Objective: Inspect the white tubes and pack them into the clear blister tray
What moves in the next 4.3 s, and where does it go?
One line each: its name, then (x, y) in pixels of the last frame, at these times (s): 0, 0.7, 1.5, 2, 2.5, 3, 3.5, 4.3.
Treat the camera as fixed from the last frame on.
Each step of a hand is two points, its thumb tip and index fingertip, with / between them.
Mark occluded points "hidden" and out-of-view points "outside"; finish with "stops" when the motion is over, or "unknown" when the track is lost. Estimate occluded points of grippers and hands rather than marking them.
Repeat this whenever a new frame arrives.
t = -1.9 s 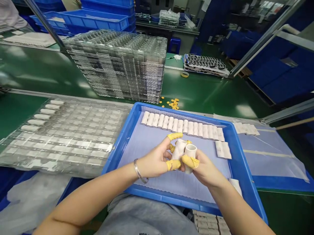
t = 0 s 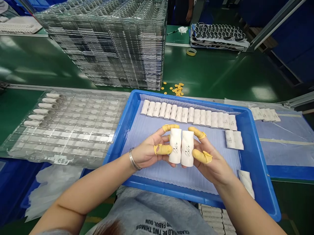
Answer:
white tube with printed mark: (175, 146) (175, 151) (176, 149) (177, 148) (176, 150) (177, 152) (178, 153) (176, 148)
left hand: (173, 149)/(179, 129) (173, 156)/(181, 132) (173, 152)/(179, 128) (173, 151)/(179, 127) (173, 152)/(180, 129) (175, 156)/(182, 132) (177, 158)/(184, 135) (174, 150)/(180, 129)
right hand: (194, 149)/(189, 129) (195, 155)/(191, 132) (193, 148)/(189, 129) (195, 150)/(193, 129) (197, 151)/(193, 131) (196, 150)/(193, 134) (194, 147)/(191, 137) (195, 146)/(192, 130)

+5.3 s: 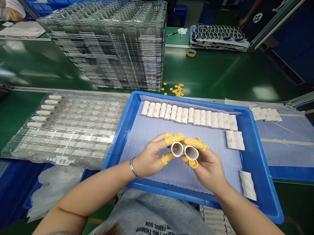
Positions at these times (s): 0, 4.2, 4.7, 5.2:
white tube with printed mark: (231, 140) (229, 136) (226, 135) (221, 131)
right hand: (183, 155)/(185, 142) (225, 139)/(231, 137) (224, 139)/(233, 136) (219, 136)/(224, 134)

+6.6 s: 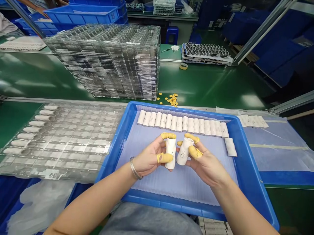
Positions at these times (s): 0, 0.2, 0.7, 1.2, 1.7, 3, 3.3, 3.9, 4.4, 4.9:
left hand: (176, 158)/(175, 139) (174, 156)/(175, 137) (173, 159)/(177, 137) (174, 161)/(177, 136) (172, 159)/(175, 134) (170, 157)/(174, 132) (171, 156)/(174, 134) (171, 154)/(174, 134) stops
right hand: (190, 144)/(186, 135) (191, 150)/(186, 134) (189, 154)/(185, 136) (190, 157)/(185, 137) (192, 155)/(189, 137) (192, 156)/(189, 135) (191, 155)/(189, 137) (190, 154)/(188, 136) (191, 154)/(186, 136) (188, 163)/(186, 137)

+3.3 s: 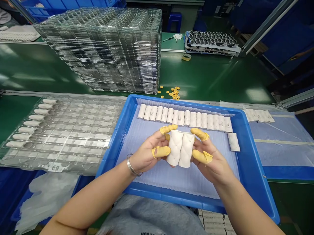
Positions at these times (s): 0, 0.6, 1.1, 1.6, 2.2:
left hand: (173, 151)/(177, 128) (173, 149)/(177, 128) (176, 155)/(177, 129) (177, 157)/(178, 130) (177, 158)/(181, 137)
right hand: (195, 150)/(193, 131) (194, 149)/(192, 130) (195, 149)/(190, 131) (191, 158)/(190, 132) (187, 157)/(189, 136)

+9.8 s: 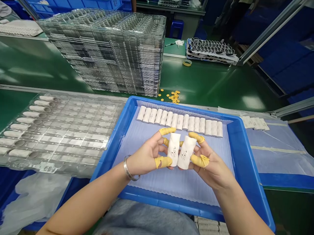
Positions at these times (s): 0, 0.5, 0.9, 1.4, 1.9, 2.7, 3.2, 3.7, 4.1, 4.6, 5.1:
white tube with printed mark: (173, 149) (175, 152) (175, 152) (175, 155) (176, 155) (174, 155) (167, 148) (170, 148) (167, 150) (168, 148) (167, 145)
white tube with printed mark: (186, 153) (188, 156) (187, 157) (187, 158) (189, 159) (186, 158) (184, 157) (183, 155) (183, 157) stops
left hand: (176, 164)/(176, 131) (175, 169)/(178, 130) (174, 170)/(177, 131) (174, 169)/(179, 134) (175, 164)/(180, 134) (177, 168)/(180, 136) (176, 165)/(174, 125) (176, 170)/(177, 130) (175, 168)/(178, 136) (174, 165)/(179, 134) (176, 158)/(174, 127)
right hand: (192, 155)/(189, 135) (196, 161)/(188, 135) (195, 160)/(188, 134) (194, 159)/(188, 136) (195, 156)/(190, 135) (195, 158)/(189, 136) (190, 156)/(186, 136) (191, 155)/(187, 135) (190, 157)/(187, 137) stops

